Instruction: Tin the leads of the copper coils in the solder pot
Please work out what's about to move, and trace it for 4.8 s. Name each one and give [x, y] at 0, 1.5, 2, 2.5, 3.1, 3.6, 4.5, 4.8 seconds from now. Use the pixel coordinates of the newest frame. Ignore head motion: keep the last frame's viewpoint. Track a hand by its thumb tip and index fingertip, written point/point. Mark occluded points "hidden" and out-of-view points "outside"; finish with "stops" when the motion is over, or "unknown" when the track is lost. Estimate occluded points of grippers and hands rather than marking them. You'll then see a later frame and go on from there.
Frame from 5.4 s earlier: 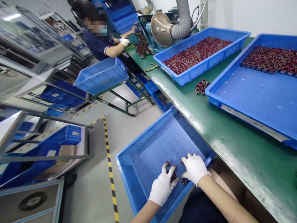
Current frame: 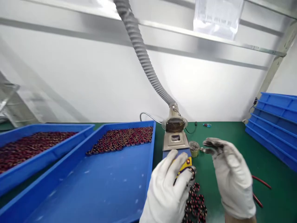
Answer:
small black copper-wound coil: [191, 173] [173, 161] [172, 162] [168, 164] [172, 162] [172, 163] [172, 163] [176, 164]
left hand: [182, 179]/[190, 175] [167, 164]/[174, 154] [155, 155]/[160, 155] [161, 158]/[164, 151] [171, 172]/[177, 155] [165, 165]/[169, 157] [166, 160]/[167, 146] [151, 157]/[152, 152]
right hand: [225, 151]/[219, 143] [169, 162]/[169, 154] [175, 160]/[171, 156] [172, 163]/[171, 158] [176, 160]/[171, 155] [176, 162]/[173, 157] [172, 168]/[176, 170] [175, 166]/[177, 173]

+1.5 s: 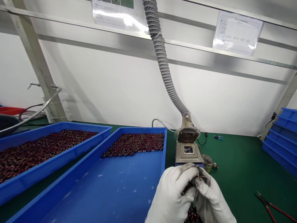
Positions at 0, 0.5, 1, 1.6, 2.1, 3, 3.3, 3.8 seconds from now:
small black copper-wound coil: [197, 180] [196, 180] [191, 182] [196, 180] [196, 181] [197, 181] [199, 182] [196, 186]
left hand: [192, 183]/[200, 172] [179, 170]/[184, 171] [186, 175]/[189, 167] [194, 193]/[201, 173] [188, 182]/[193, 174] [193, 179]/[192, 161] [177, 173]/[176, 166] [180, 172]/[179, 163]
right hand: [192, 179]/[191, 169] [199, 179]/[193, 172] [194, 181]/[191, 174] [201, 180]/[194, 171] [200, 181]/[195, 173] [195, 188]/[200, 191] [198, 185]/[202, 195] [194, 189]/[200, 202]

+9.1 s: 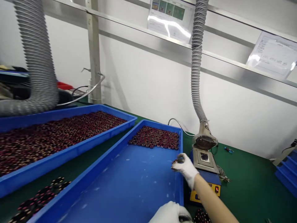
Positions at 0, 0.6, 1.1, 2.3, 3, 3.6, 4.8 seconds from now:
small black copper-wound coil: [180, 159] [158, 156] hidden hidden hidden hidden hidden
small black copper-wound coil: hidden hidden hidden hidden [244, 209] [238, 178] [221, 184]
right hand: [170, 164]/[176, 158] [154, 157]/[155, 154] [157, 154]/[154, 152] [265, 201]/[250, 194] [262, 212]/[249, 199] [244, 178]/[238, 171] [227, 181]/[225, 183]

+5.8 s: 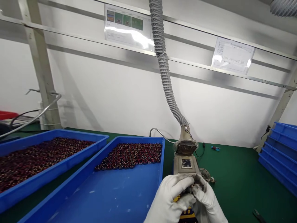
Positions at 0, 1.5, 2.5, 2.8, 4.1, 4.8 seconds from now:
left hand: [190, 193]/[195, 181] [179, 179]/[179, 172] [183, 187]/[186, 180] [184, 189]/[187, 188] [180, 188]/[184, 181] [189, 179]/[191, 178]
right hand: [191, 189]/[190, 178] [198, 183]/[193, 178] [194, 189]/[191, 182] [192, 190]/[189, 181] [191, 191]/[190, 183] [190, 196]/[187, 200]

